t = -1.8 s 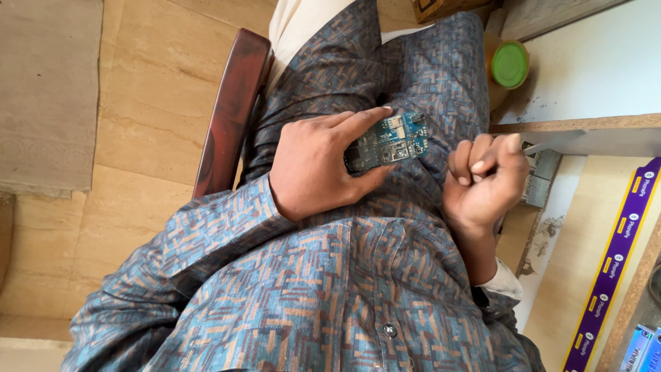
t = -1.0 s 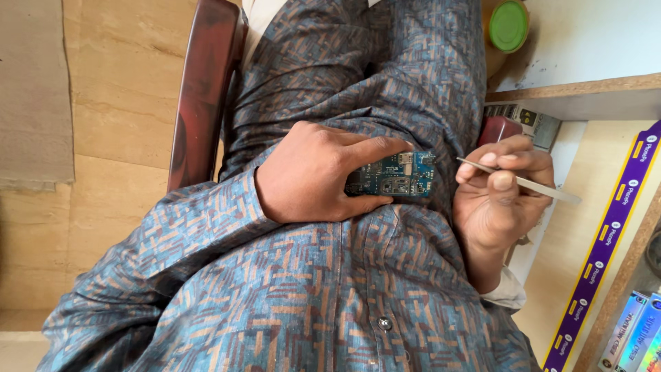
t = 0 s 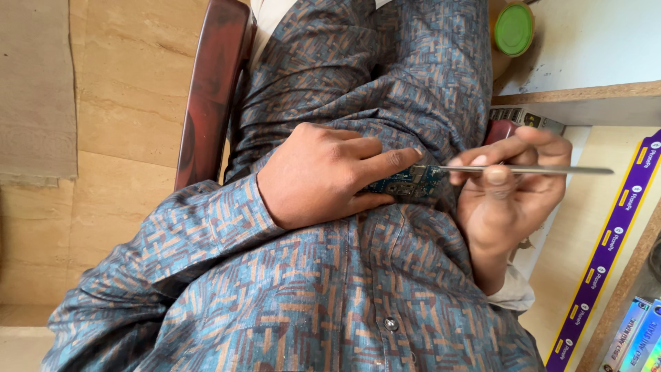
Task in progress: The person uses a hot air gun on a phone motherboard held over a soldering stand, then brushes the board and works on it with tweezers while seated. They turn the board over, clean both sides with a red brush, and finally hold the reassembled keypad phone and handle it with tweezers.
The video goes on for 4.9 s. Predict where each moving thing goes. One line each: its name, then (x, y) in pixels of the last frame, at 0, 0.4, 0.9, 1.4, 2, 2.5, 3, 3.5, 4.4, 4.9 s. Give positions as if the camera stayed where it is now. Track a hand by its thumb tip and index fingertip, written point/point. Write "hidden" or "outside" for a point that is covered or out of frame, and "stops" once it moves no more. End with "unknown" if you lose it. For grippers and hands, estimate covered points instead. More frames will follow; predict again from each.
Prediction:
blue phone circuit board: (401, 181) (397, 183) (396, 184) (394, 184) (393, 183) (392, 181) (385, 180) (376, 169) (335, 115) (321, 106)
metal tweezers: (525, 169) (515, 179) (510, 172) (507, 168) (507, 171) (506, 169) (592, 176) (470, 154) outside outside
left hand: (384, 205)/(417, 153) (385, 208)/(407, 159) (382, 208)/(404, 160) (381, 207)/(403, 159) (379, 207)/(404, 159) (379, 207)/(404, 156) (379, 202)/(406, 153) (378, 195)/(400, 140) (332, 81)/(364, 92) (296, 53)/(347, 85)
right hand: (497, 166)/(522, 136) (470, 168)/(500, 148) (463, 165)/(490, 148) (456, 159)/(483, 156) (452, 160)/(476, 162) (460, 155)/(487, 156) (545, 168)/(510, 162) (409, 159)/(408, 165) outside outside

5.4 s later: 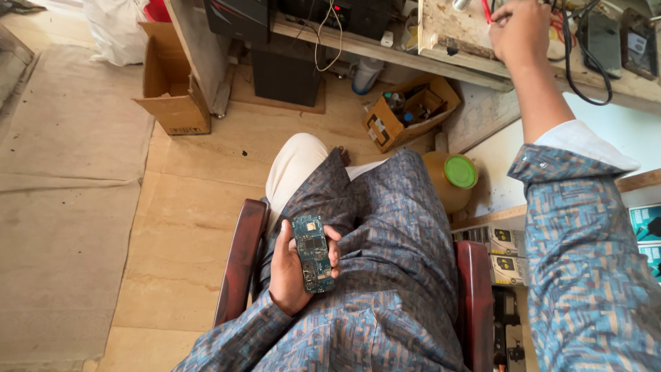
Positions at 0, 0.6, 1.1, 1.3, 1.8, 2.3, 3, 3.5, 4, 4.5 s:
blue phone circuit board: (313, 253) (304, 237) (355, 153) (370, 147) (379, 164) (375, 162) (369, 165) (351, 155) (368, 162) (337, 153)
red toothbrush: (487, 12) (519, 45) (434, 198) (438, 212) (410, 181) (418, 185) (418, 187) (470, 208) (421, 194) (403, 186)
left hand: (281, 220)/(334, 237) (276, 204)/(321, 218) (304, 106)/(367, 145) (313, 93)/(386, 137) (325, 114)/(397, 161) (315, 112)/(389, 157) (295, 115)/(379, 155) (280, 101)/(361, 153) (301, 110)/(380, 157) (269, 115)/(359, 151)
right hand: (486, 12)/(481, 3) (505, 77)/(517, 42) (441, 214)/(418, 211) (450, 224)/(432, 225) (427, 192)/(411, 210) (432, 193)/(423, 215) (432, 199)/(419, 218) (488, 223)/(455, 220) (433, 204)/(420, 215) (426, 196)/(415, 209)

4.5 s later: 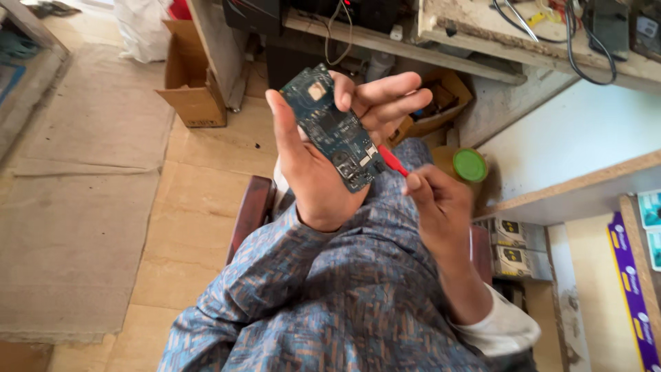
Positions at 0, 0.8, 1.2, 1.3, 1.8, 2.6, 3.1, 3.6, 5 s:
blue phone circuit board: (333, 128) (337, 143) (344, 143) (338, 143) (322, 132) (322, 138) (351, 149) (341, 149) (413, 161)
red toothbrush: (402, 170) (382, 185) (389, 181) (387, 187) (409, 197) (386, 192) (397, 200) (384, 204) (440, 182)
left hand: (272, 93)/(352, 126) (279, 134)/(355, 148) (279, 129)/(357, 143) (276, 132)/(355, 139) (251, 125)/(338, 124) (258, 127)/(339, 123) (284, 150)/(367, 144) (287, 154)/(365, 154) (380, 111)/(446, 131)
right hand: (422, 178)/(413, 193) (395, 188)/(394, 206) (400, 190)/(388, 210) (400, 191)/(388, 209) (409, 199)/(398, 216) (396, 196)/(395, 210) (406, 208)/(409, 215) (391, 207)/(399, 224) (445, 175)/(455, 179)

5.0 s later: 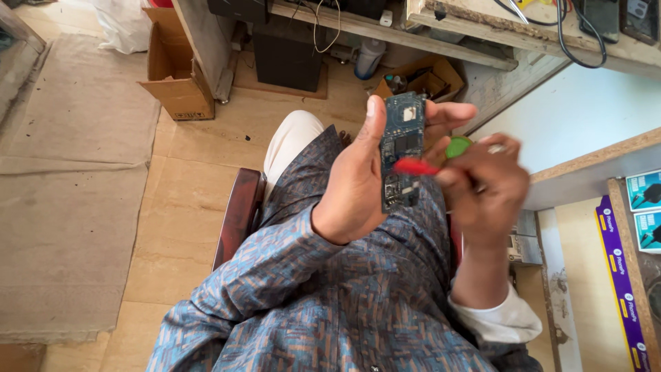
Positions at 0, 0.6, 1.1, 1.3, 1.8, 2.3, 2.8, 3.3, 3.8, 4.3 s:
blue phone circuit board: (402, 151) (415, 166) (416, 179) (416, 182) (403, 187) (401, 173) (403, 172) (405, 175) (394, 154) (404, 151)
red toothbrush: (430, 170) (519, 165) (476, 174) (467, 142) (446, 170) (489, 146) (521, 159) (553, 192) (536, 153) (413, 175)
left hand: (368, 100)/(434, 120) (389, 110)/(451, 130) (399, 135)/(445, 162) (396, 134)/(444, 168) (380, 116)/(439, 177) (382, 104)/(442, 158) (392, 103)/(440, 153) (386, 96)/(451, 135) (371, 87)/(436, 123) (376, 93)/(454, 111)
right hand: (434, 164)/(445, 167) (536, 177)/(516, 175) (481, 170)/(476, 177) (467, 162)/(470, 173) (475, 165)/(475, 177) (493, 163)/(491, 171) (529, 164)/(511, 167) (526, 180)/(489, 168) (526, 163)/(507, 166) (434, 176)/(437, 180)

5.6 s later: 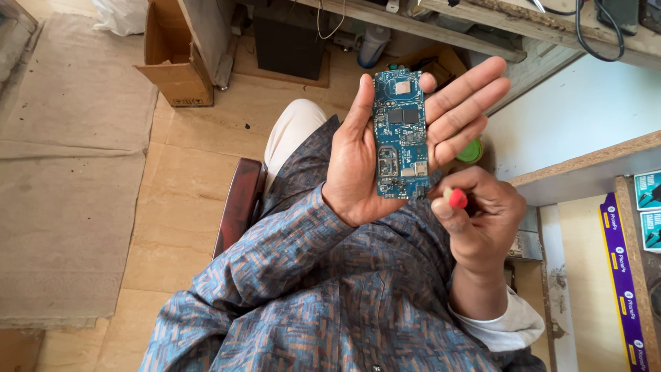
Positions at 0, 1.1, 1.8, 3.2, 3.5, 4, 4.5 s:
blue phone circuit board: (401, 133) (400, 130) (401, 133) (378, 125) (373, 120) (374, 123) (383, 127)
red toothbrush: (455, 198) (468, 188) (422, 193) (402, 199) (407, 191) (523, 193) (401, 200)
left hand: (361, 67)/(432, 88) (355, 67)/(437, 76) (357, 86)/(424, 126) (316, 92)/(386, 120) (311, 91)/(382, 118) (314, 79)/(386, 80) (328, 84)/(396, 104)
right hand: (441, 199)/(444, 197) (450, 192)/(443, 195) (419, 203)/(437, 197) (416, 196)/(431, 205) (412, 194)/(427, 209) (534, 205)/(522, 195) (412, 208)/(412, 201)

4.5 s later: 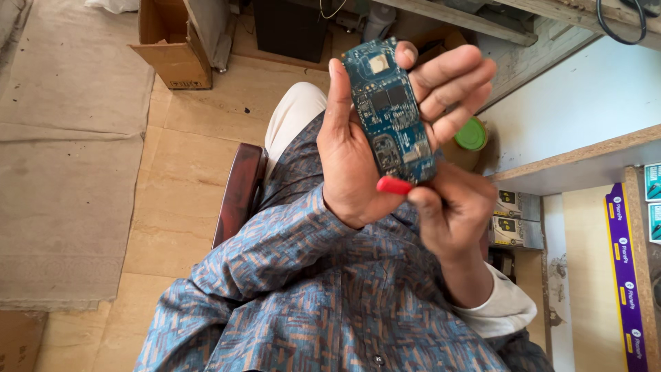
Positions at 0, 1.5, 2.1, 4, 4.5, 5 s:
blue phone circuit board: (389, 112) (393, 95) (389, 102) (347, 87) (370, 106) (376, 98)
red toothbrush: (405, 188) (469, 174) (486, 158) (506, 69) (520, 4) outside
left hand: (331, 66)/(403, 88) (384, 71)/(394, 38) (331, 63)/(400, 82) (299, 48)/(356, 50) (331, 59)/(389, 73) (338, 47)/(401, 64)
right hand: (417, 196)/(416, 190) (431, 158)/(438, 154) (481, 163)/(450, 160) (500, 74)/(493, 69) unknown

